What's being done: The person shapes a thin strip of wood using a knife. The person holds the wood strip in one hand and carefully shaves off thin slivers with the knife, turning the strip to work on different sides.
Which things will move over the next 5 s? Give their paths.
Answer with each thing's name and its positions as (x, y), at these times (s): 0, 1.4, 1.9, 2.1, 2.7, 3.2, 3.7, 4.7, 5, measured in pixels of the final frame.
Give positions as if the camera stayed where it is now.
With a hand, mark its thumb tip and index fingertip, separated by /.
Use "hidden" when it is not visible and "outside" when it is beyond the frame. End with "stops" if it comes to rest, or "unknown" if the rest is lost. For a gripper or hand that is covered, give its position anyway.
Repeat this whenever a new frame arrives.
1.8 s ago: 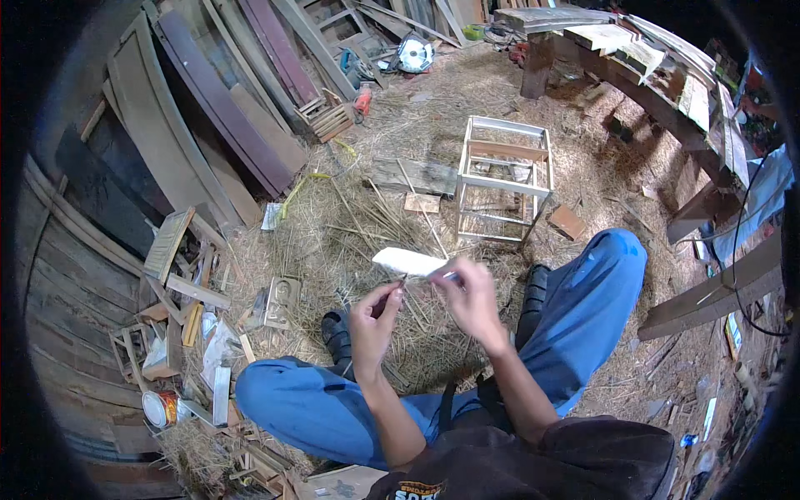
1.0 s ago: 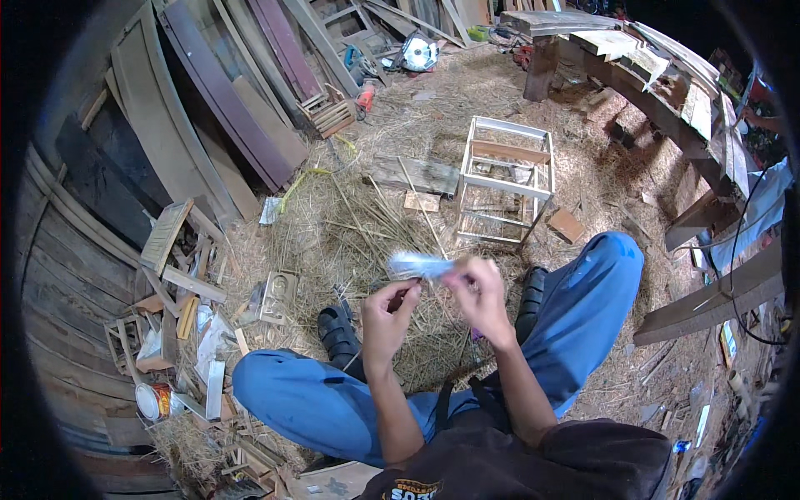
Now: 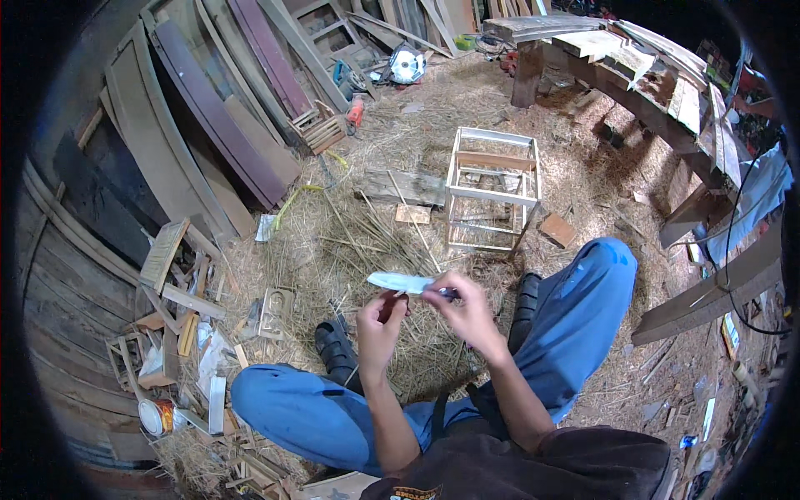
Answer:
knife with dark handle: (415, 285) (417, 287) (417, 286) (438, 279) (503, 252) (453, 279) (437, 280) (404, 300) (412, 296)
thin wood strip: (399, 295) (396, 299) (397, 298) (376, 300) hidden hidden (413, 283) (431, 233) (429, 242)
left hand: (402, 300)/(404, 295) (398, 299)/(402, 296) (400, 297)/(403, 295) (372, 308)/(373, 298) (429, 293)/(429, 285) (396, 284)/(394, 276) (407, 285)/(411, 276) (408, 304)/(410, 300) (404, 305)/(405, 306)
right hand: (426, 295)/(431, 291) (428, 300)/(439, 293) (427, 297)/(437, 292) (502, 246)/(506, 253) (471, 263)/(469, 263) (446, 299)/(448, 296) (422, 299)/(415, 303) (429, 307)/(417, 276) (432, 305)/(421, 275)

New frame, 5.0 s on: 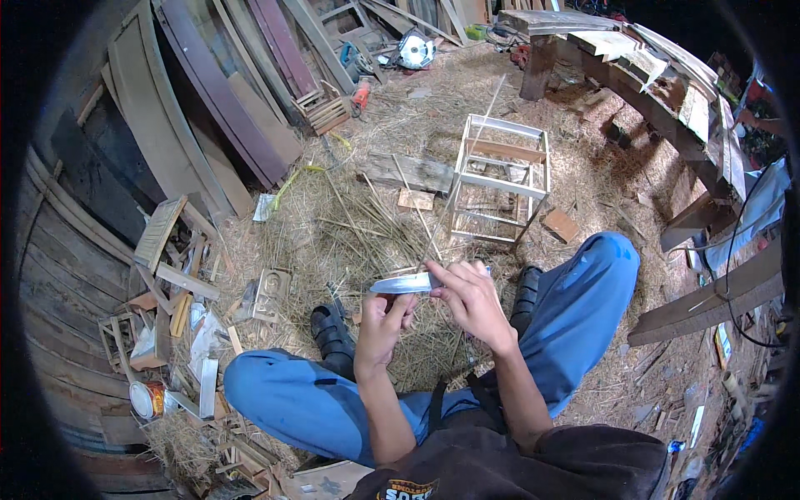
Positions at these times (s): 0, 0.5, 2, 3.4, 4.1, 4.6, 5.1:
knife with dark handle: (419, 282) (506, 223) (421, 270) (435, 259) (506, 227) (414, 283) (420, 282)
thin wood strip: (439, 227) (463, 232) (385, 235) (408, 243) (445, 244) (428, 254) (436, 251)
left hand: (410, 291)/(411, 293) (407, 304)/(408, 300) (386, 277)/(391, 270) (395, 286)/(397, 275) (399, 296)/(401, 282) (408, 289)/(408, 276) (418, 294)/(418, 285)
right hand: (439, 293)/(430, 261) (516, 238)/(519, 216) (434, 285)/(428, 257) (451, 275)/(447, 248) (501, 246)/(503, 227) (424, 293)/(424, 270) (436, 289)/(437, 266)

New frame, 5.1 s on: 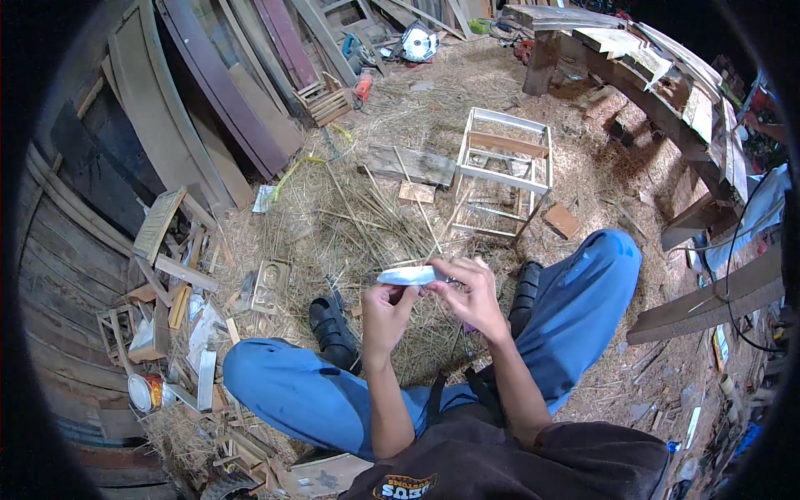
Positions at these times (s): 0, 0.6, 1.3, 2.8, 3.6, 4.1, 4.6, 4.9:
knife with dark handle: (420, 275) (430, 262) (427, 280) (410, 275) (446, 253) (414, 281) (486, 229) (422, 272)
thin wood strip: (436, 244) (439, 237) (446, 246) (425, 243) (406, 233) (428, 250) (412, 242) (406, 237)
left hand: (418, 287)/(418, 278) (414, 278)/(416, 265) (425, 291)/(426, 275) (411, 281)/(414, 279) (395, 277)/(393, 266) (415, 287)/(414, 277) (404, 278)/(405, 271) (399, 277)/(399, 266)
right hand: (436, 282)/(437, 259) (436, 275)/(446, 264) (438, 292)/(449, 281) (445, 285)/(434, 269) (462, 267)/(469, 253) (436, 289)/(441, 268) (489, 245)/(499, 233) (434, 282)/(440, 258)

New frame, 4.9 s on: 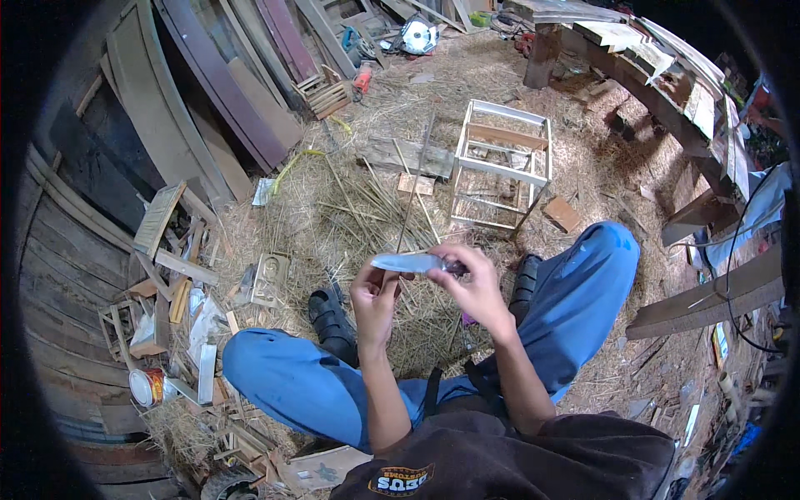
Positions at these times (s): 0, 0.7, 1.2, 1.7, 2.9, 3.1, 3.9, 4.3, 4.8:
knife with dark handle: (420, 264) (495, 218) (405, 263) (413, 267) (414, 261) (405, 271) (436, 229) (400, 265) (412, 265)
thin wood strip: (404, 229) (424, 240) (400, 229) (420, 235) (408, 228) (417, 231) (397, 237) (400, 244) (424, 231)
left hand: (397, 268)/(397, 258) (405, 280)/(409, 274) (397, 272)/(392, 256) (409, 275)/(408, 269) (402, 268)/(399, 255) (406, 279)/(403, 260) (394, 268)/(395, 257) (395, 271)/(395, 258) (410, 275)/(411, 262)
right hand: (432, 273)/(437, 249) (491, 239)/(498, 226) (413, 275)/(424, 247) (425, 277)/(436, 250) (418, 268)/(426, 250) (410, 281)/(420, 257) (441, 235)/(450, 224) (407, 272)/(418, 257) (420, 273)/(438, 255)

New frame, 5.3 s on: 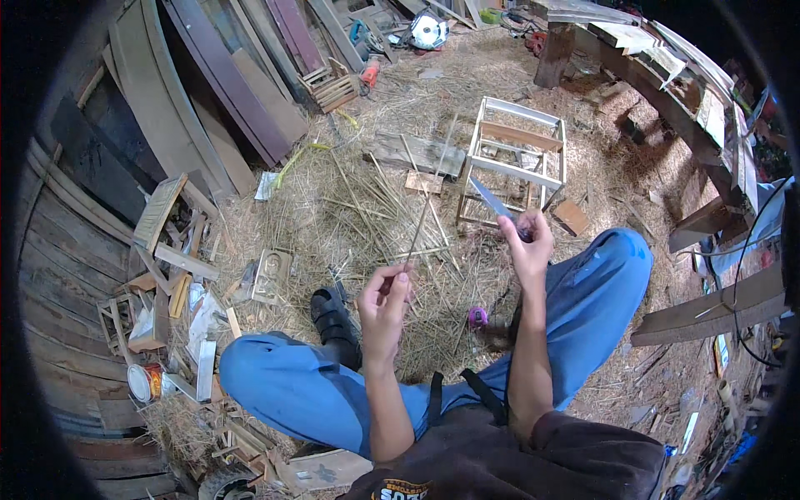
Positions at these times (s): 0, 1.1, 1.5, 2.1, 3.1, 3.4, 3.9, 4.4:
knife with dark handle: (500, 209) (442, 250) (448, 244) (433, 252) (492, 208) (438, 243) (445, 201) (453, 154)
thin wood strip: (416, 234) (387, 230) (387, 230) (416, 232) (432, 235) (427, 249) (454, 251) (454, 179)
left hand: (403, 274)/(407, 265) (388, 264)/(392, 256) (385, 265)/(390, 261) (405, 264)/(412, 263) (418, 273)/(421, 276) (420, 270)/(424, 272) (444, 267)/(451, 258) (450, 197)/(458, 192)
right hand: (494, 222)/(509, 228) (450, 259)/(471, 252) (454, 258)/(477, 250) (446, 264)/(465, 254) (490, 226)/(507, 232) (442, 248)/(450, 242) (467, 239)/(464, 235) (468, 172)/(466, 164)

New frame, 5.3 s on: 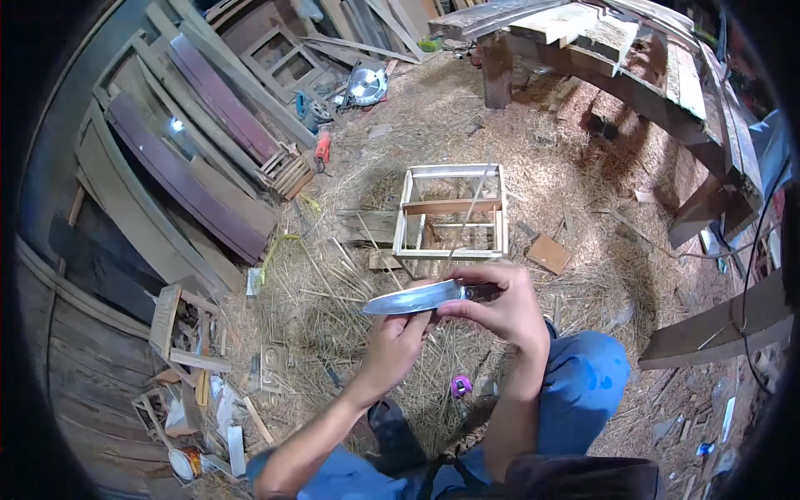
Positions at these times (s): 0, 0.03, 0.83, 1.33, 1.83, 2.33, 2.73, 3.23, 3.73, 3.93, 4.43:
knife with dark handle: (432, 295) (427, 295) (425, 332) (510, 230) (506, 349) (535, 330) (523, 323) (492, 346) (510, 319) (517, 321) (501, 329)
thin wood strip: (452, 250) (448, 251) (454, 311) (471, 304) (517, 315) (521, 343) (509, 338) (507, 319) (494, 325) (499, 327) (498, 313)
left hand: (428, 306)/(434, 286) (425, 304)/(431, 285) (433, 336)/(443, 344) (465, 346)/(477, 354) (495, 344)/(507, 344) (504, 358)/(511, 365) (499, 349)/(505, 360) (487, 349)/(492, 360) (484, 342)/(495, 350) (486, 345)/(494, 353) (484, 333)/(489, 346)
right hand: (441, 310)/(451, 276) (437, 309)/(448, 276) (440, 347)/(453, 324) (526, 257)/(541, 243) (527, 363)/(552, 341) (540, 358)/(566, 343) (530, 352)/(558, 338) (511, 363)/(538, 343) (531, 330)/(553, 311) (531, 341)/(554, 324) (516, 350)/(543, 328)

